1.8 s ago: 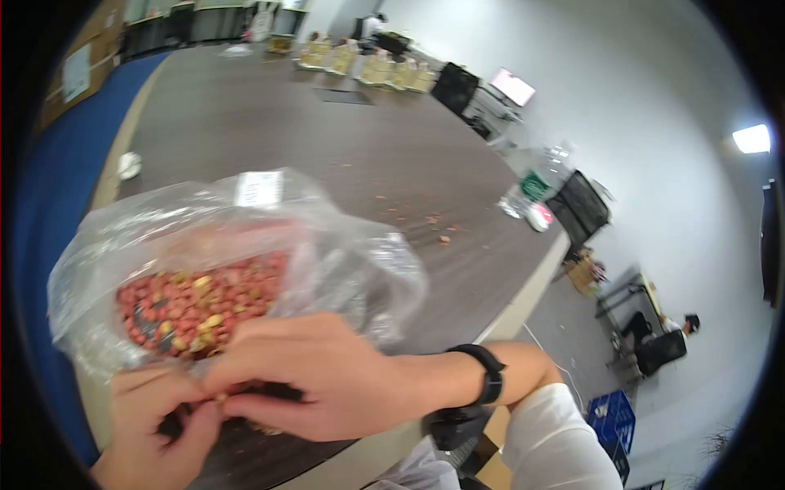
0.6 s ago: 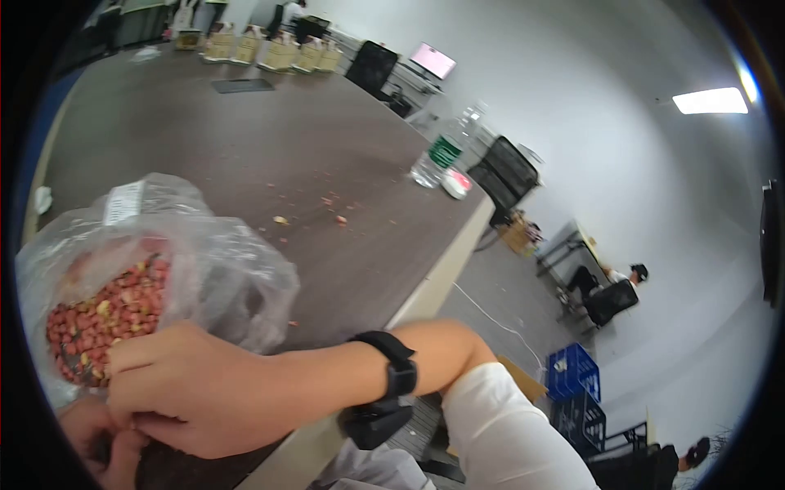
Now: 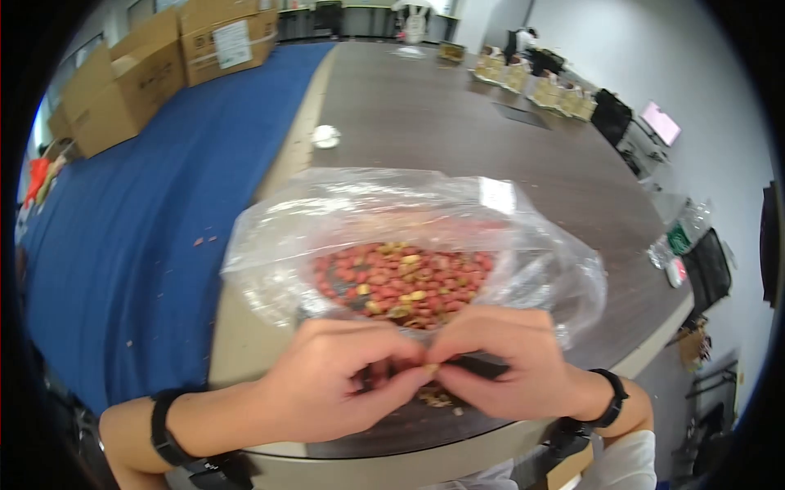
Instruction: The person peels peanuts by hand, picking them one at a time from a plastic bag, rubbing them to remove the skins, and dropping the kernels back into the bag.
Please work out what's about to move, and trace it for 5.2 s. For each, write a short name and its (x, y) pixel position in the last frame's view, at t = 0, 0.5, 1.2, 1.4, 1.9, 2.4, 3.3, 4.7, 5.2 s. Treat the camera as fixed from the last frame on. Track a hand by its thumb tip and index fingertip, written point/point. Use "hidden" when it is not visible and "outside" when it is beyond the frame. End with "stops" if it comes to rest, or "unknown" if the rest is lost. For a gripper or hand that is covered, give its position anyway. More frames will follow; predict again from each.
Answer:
peanut kernel: (433, 366) (433, 368) (437, 372) (437, 375) (436, 377) (438, 378) (439, 373) (435, 372) (457, 357)
left hand: (416, 370)/(413, 358) (423, 373)/(418, 358) (417, 380)/(424, 364) (419, 384)/(427, 368) (425, 391)/(431, 375) (426, 396)/(434, 375) (420, 387)/(433, 370) (408, 376)/(428, 364) (411, 376)/(395, 368)
right hand: (442, 362)/(440, 352) (443, 360)/(440, 353) (442, 366)/(442, 360) (443, 369)/(444, 363) (445, 370)/(443, 367) (445, 373)/(443, 367) (438, 374)/(432, 358) (443, 370)/(436, 359) (464, 354)/(464, 346)

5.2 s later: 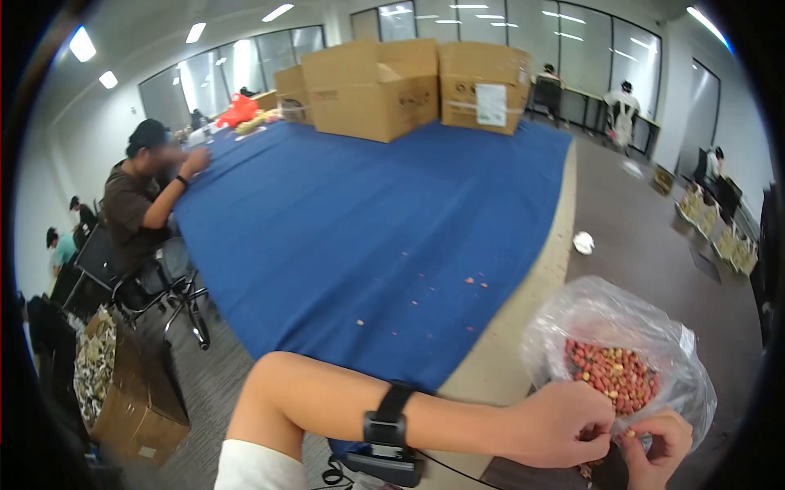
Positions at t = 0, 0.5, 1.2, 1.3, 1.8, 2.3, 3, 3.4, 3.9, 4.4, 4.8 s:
peanut kernel: (629, 434) (626, 435) (623, 436) (622, 436) (618, 440) (615, 449) stops
left hand: (597, 439)/(591, 431) (600, 438)/(591, 433) (610, 438)/(607, 427) (608, 436)/(609, 427) (606, 444)/(618, 432) (598, 450)/(611, 441) (600, 450)/(614, 443) (603, 450)/(613, 443) (603, 450)/(615, 442) (599, 455)/(613, 444) (603, 444)/(615, 437)
right hand: (633, 433)/(638, 427) (626, 433)/(631, 426) (625, 437)/(633, 430) (623, 437)/(628, 429) (617, 442)/(625, 431) (611, 449)/(619, 438) stops

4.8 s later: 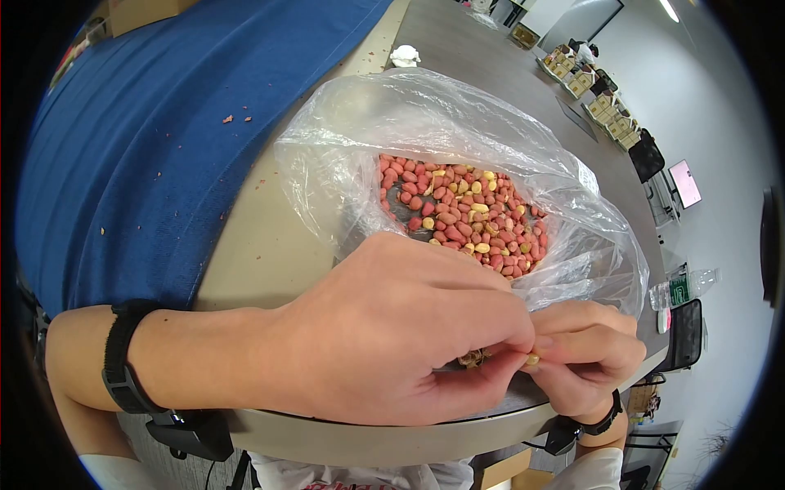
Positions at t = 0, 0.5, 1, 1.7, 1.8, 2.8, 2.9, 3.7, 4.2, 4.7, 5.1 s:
peanut kernel: (532, 359) (527, 358) (523, 354) (521, 350) (518, 355) (520, 341) (521, 344) (523, 335) (527, 334) (525, 342) (533, 351)
left hand: (498, 352)/(518, 344) (486, 346)/(506, 342) (485, 343)/(507, 340) (484, 341)/(505, 338) (483, 341)/(504, 338) (492, 341)/(498, 331) (489, 344)/(495, 334) (506, 343)/(510, 327) (503, 342)/(512, 328) (508, 350)/(509, 331) (516, 357)/(525, 345)
right hand: (519, 354)/(530, 339) (517, 352)/(526, 338) (514, 352)/(521, 334) (512, 347)/(521, 330) (511, 350)/(518, 334) (515, 339)/(520, 322) (516, 339)/(521, 322) (521, 332)/(527, 316) (517, 335)/(530, 318) (524, 337)/(534, 325) (523, 344)/(538, 334)

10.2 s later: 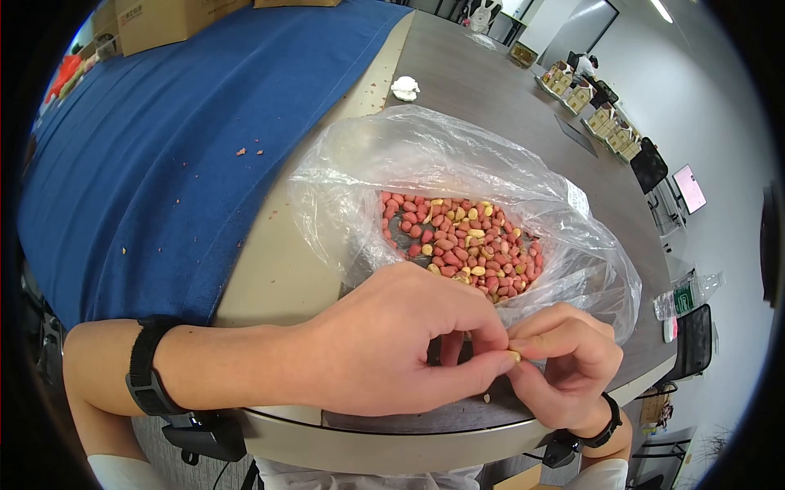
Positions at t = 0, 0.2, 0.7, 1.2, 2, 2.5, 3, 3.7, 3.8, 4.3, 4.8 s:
peanut kernel: (514, 355) (514, 356) (515, 355) (497, 363) (492, 359) (502, 361) (501, 368) (505, 360) (503, 354) stops
left hand: (486, 365)/(493, 354) (484, 361)/(495, 351) (491, 366)/(495, 351) (481, 370)/(473, 361) (478, 362)/(477, 360) (481, 365)/(484, 360) (477, 371)/(485, 364) (488, 366)/(488, 360) (491, 362)/(490, 355) (485, 354)/(490, 351) (486, 354)/(491, 346)
right hand: (503, 359)/(514, 344) (504, 358)/(515, 344) (503, 358)/(515, 341) (488, 369)/(498, 354) (482, 362)/(497, 352) (491, 362)/(502, 349) (489, 371)/(502, 354) (494, 360)/(505, 347) (493, 358)/(507, 341) (496, 353)/(512, 334) (497, 354)/(512, 335)

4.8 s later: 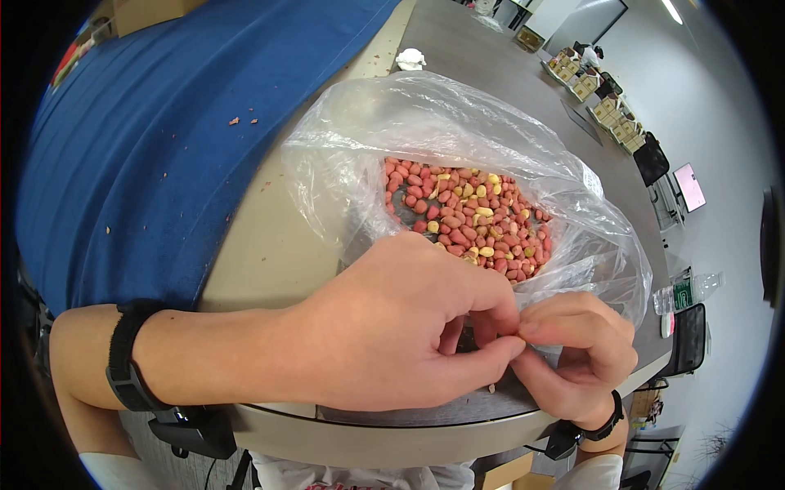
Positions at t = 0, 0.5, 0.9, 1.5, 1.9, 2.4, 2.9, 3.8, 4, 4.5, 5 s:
peanut kernel: (521, 339) (517, 345) (513, 351) (516, 353) (516, 355) (515, 352) (517, 356) (528, 350) (525, 349) (517, 361) (522, 357)
left hand: (499, 344)/(505, 335) (490, 346)/(500, 338) (489, 354)/(496, 345) (490, 355)/(497, 348) (488, 356)/(498, 347) (489, 357)/(493, 347) (485, 353)/(490, 350) (486, 337)/(488, 330) (497, 354)/(498, 343) (490, 361)/(497, 354) (490, 346)/(498, 341)
right hand: (508, 343)/(527, 324) (504, 344)/(524, 330) (497, 355)/(518, 334) (500, 355)/(521, 336) (499, 356)/(520, 338) (500, 357)/(516, 340) (501, 360)/(518, 341) (507, 357)/(532, 331) (503, 355)/(530, 330) (501, 364)/(523, 348) (508, 355)/(525, 336)

